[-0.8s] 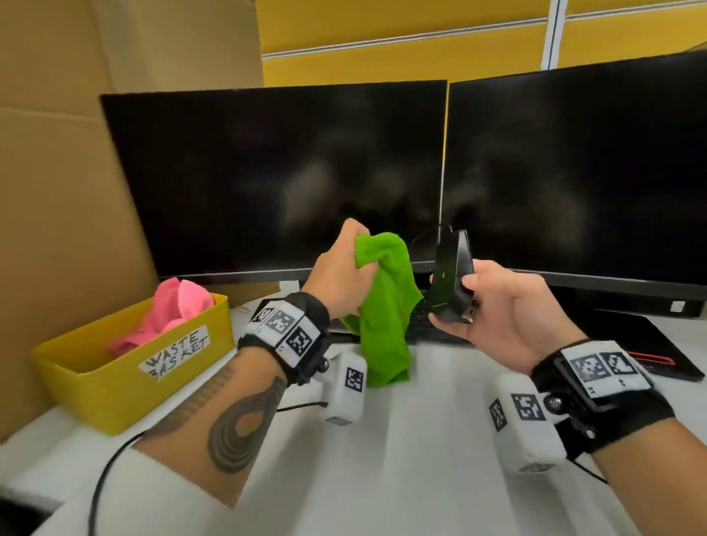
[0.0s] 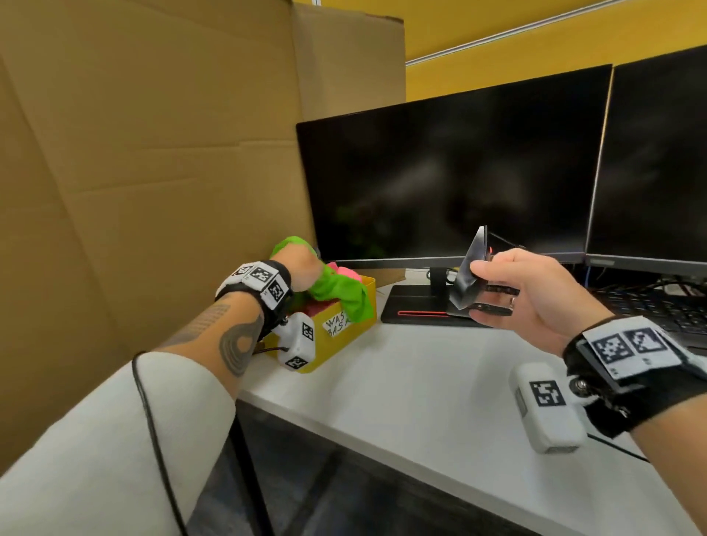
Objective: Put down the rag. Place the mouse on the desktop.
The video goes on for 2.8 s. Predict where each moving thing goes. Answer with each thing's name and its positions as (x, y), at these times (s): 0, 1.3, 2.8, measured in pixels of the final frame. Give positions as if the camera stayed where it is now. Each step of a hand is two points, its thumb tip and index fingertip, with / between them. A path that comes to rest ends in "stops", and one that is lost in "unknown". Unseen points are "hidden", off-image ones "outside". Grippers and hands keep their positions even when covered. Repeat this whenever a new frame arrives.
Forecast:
green rag: (335, 288) (347, 305) hidden
black computer mouse: (471, 271) outside outside
left hand: (317, 264)/(313, 275) (676, 235)/(692, 275) outside
right hand: (472, 265)/(481, 269) outside outside

